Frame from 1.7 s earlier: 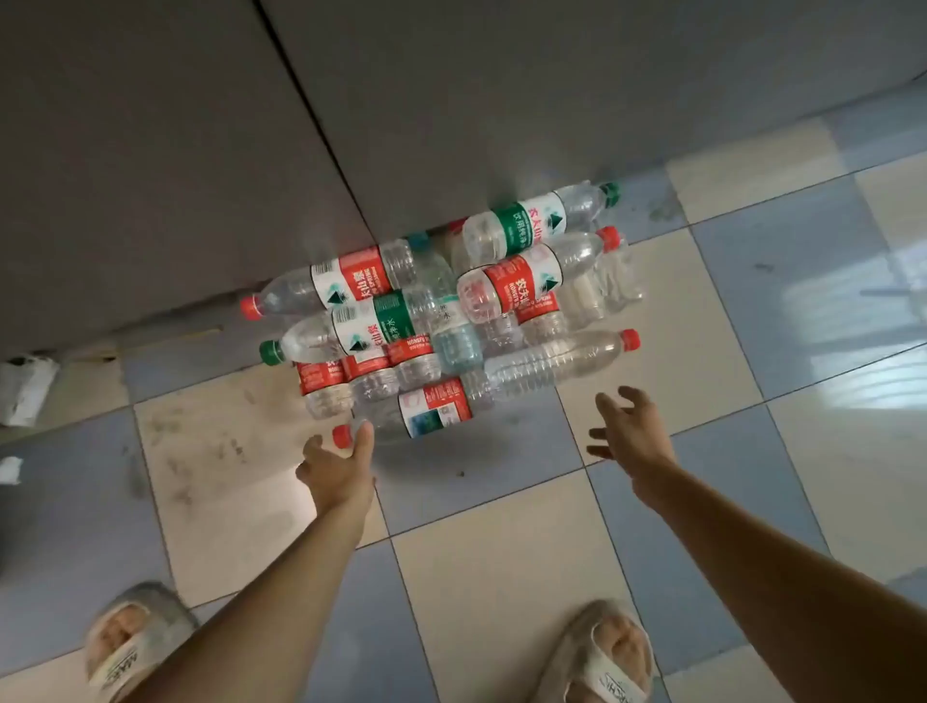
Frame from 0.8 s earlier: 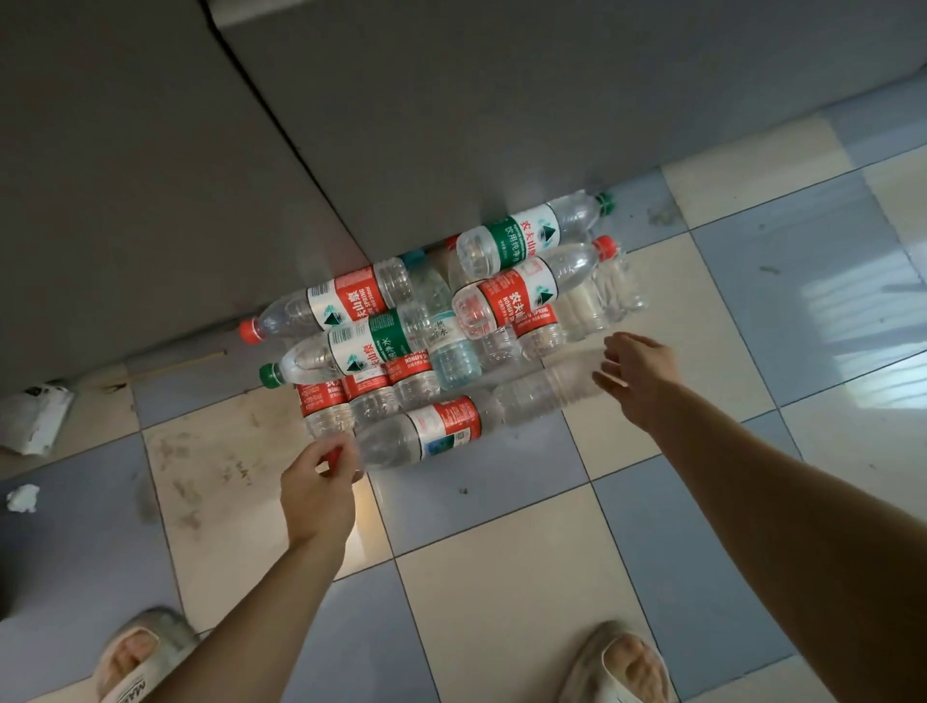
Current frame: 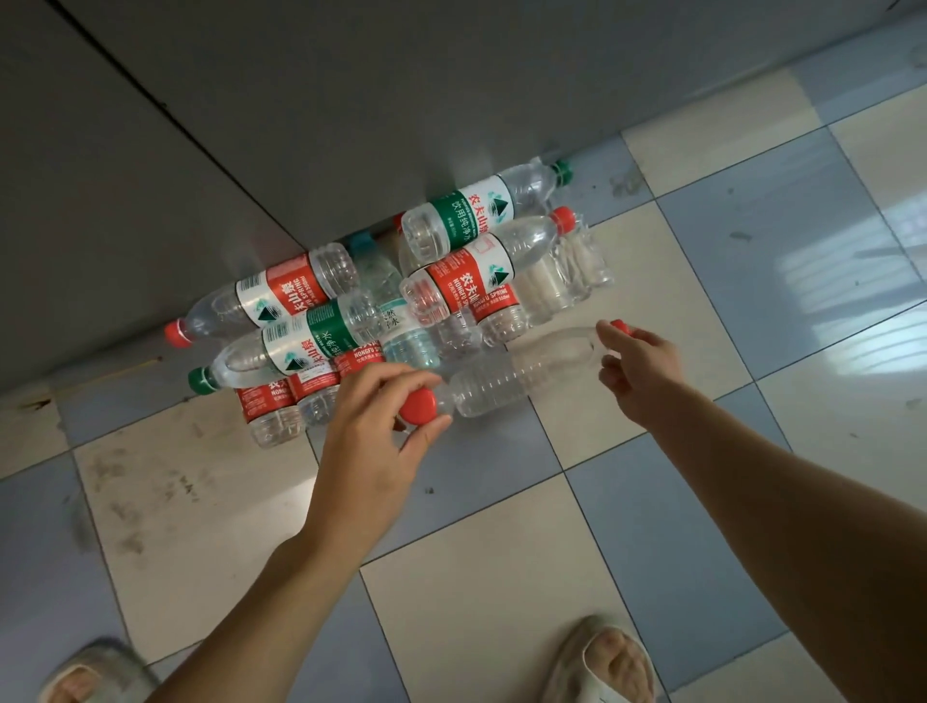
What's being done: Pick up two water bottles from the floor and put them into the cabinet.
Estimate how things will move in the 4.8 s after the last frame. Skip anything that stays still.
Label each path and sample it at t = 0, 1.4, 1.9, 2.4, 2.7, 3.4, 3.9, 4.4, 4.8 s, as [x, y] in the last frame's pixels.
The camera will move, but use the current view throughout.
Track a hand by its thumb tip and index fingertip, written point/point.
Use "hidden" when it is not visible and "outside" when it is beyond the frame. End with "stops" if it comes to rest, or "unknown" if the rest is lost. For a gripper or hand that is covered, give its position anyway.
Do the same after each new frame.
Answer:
red-label water bottle: [406, 406] [427, 405] [393, 378] hidden hidden hidden hidden hidden hidden
left hand: [448, 423]/[434, 384] [454, 432]/[419, 381] [437, 419]/[391, 369] unknown
right hand: [594, 329]/[601, 333] [481, 409]/[515, 369] [480, 411]/[530, 354] unknown

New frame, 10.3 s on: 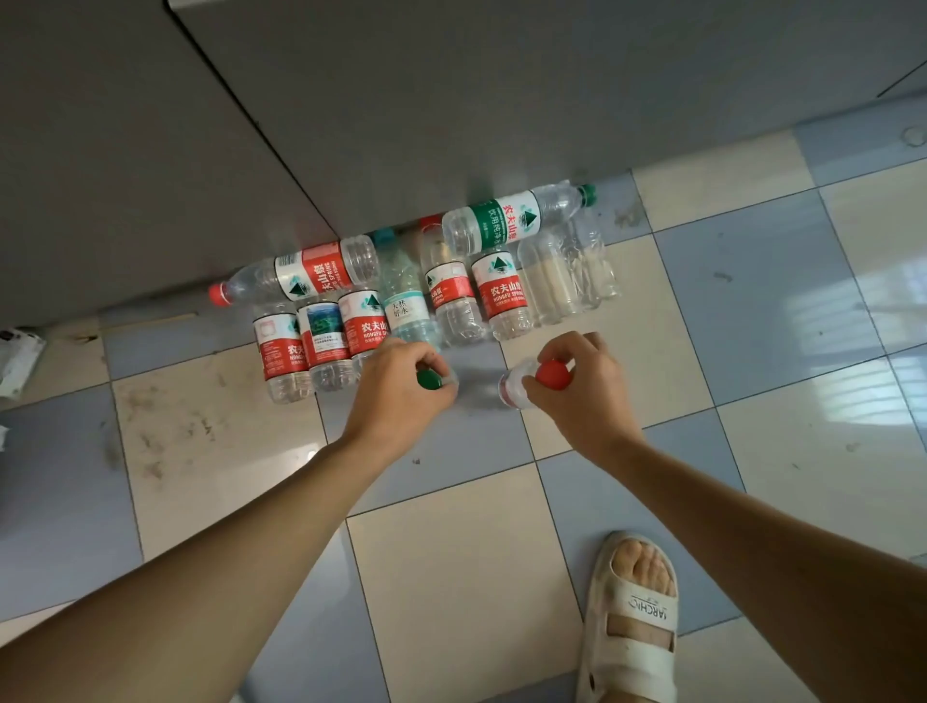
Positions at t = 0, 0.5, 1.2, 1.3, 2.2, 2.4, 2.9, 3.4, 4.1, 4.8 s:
green-label water bottle: [432, 383] [430, 386] [409, 381] [388, 369] hidden hidden hidden hidden hidden hidden
red-label water bottle: [532, 383] [535, 383] [518, 359] [510, 343] hidden hidden hidden hidden hidden hidden
left hand: [452, 385]/[446, 376] [447, 417]/[405, 363] [449, 405]/[411, 370] [436, 402]/[395, 362] unknown
right hand: [525, 382]/[540, 360] [514, 425]/[554, 367] [476, 399]/[500, 368] [465, 392]/[493, 352] unknown

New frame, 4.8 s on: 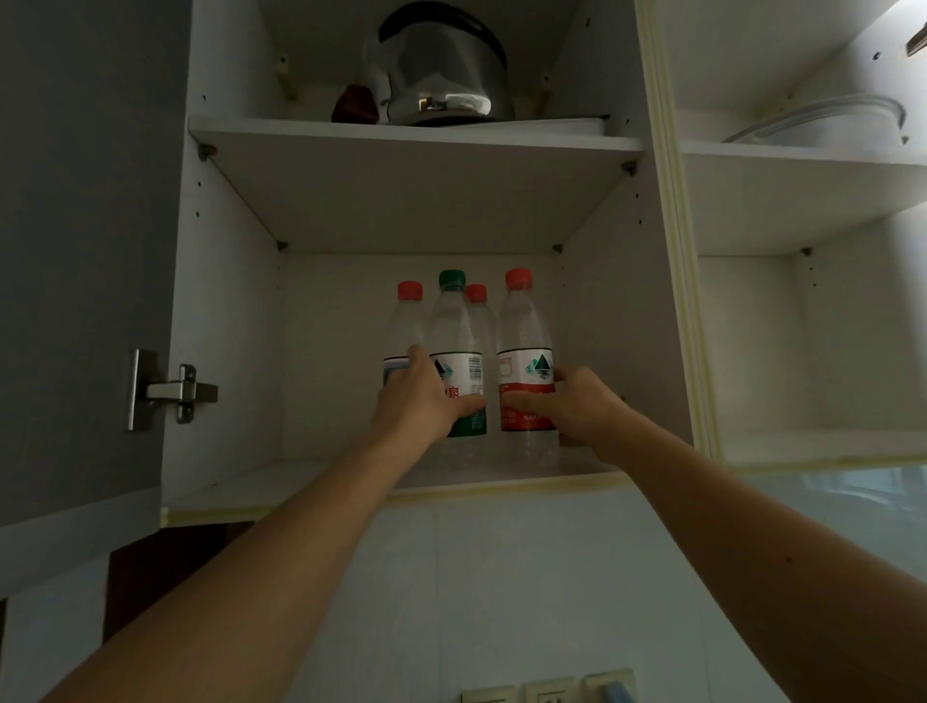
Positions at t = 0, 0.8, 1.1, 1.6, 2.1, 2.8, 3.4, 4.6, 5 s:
left hand: [485, 398]/[433, 365] [521, 391]/[474, 354] [791, 478]/[725, 477] outside unknown
right hand: [504, 398]/[521, 390] [581, 412]/[591, 381] [799, 571]/[778, 556] unknown

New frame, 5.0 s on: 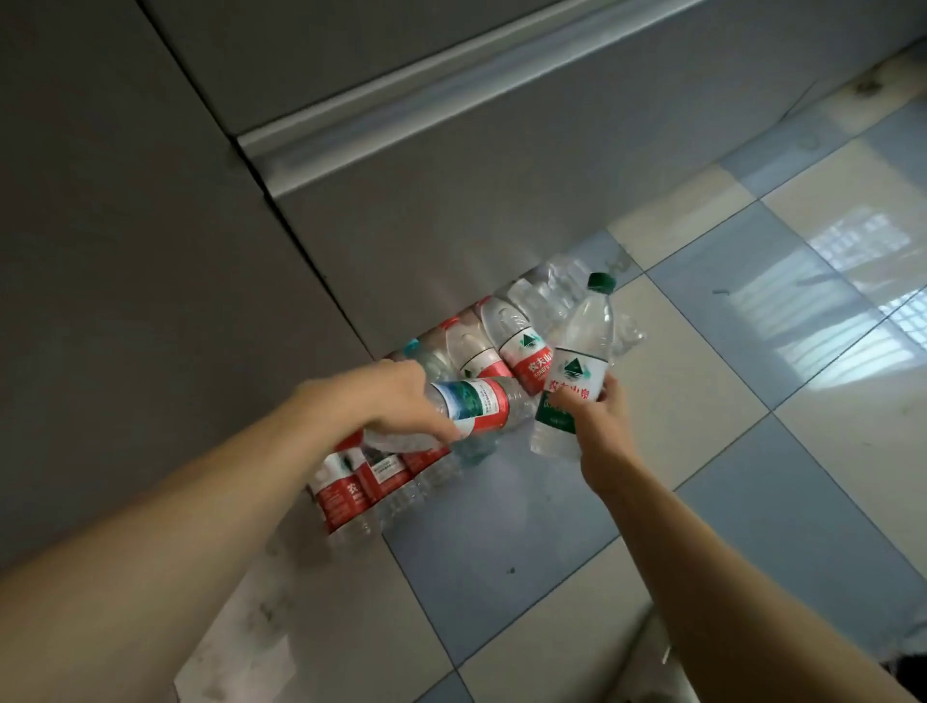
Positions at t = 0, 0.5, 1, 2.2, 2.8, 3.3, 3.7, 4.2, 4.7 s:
red-label water bottle: [449, 410] [542, 437] [544, 479] [535, 272] hidden hidden hidden hidden hidden
green-label water bottle: [575, 370] [620, 424] [620, 427] [807, 261] hidden hidden hidden hidden hidden
left hand: [465, 439]/[418, 420] [539, 423]/[547, 379] [545, 514]/[564, 449] [649, 347]/[528, 281] unknown
right hand: [545, 392]/[577, 373] [580, 439]/[633, 398] [587, 463]/[636, 413] [695, 343]/[746, 267] unknown

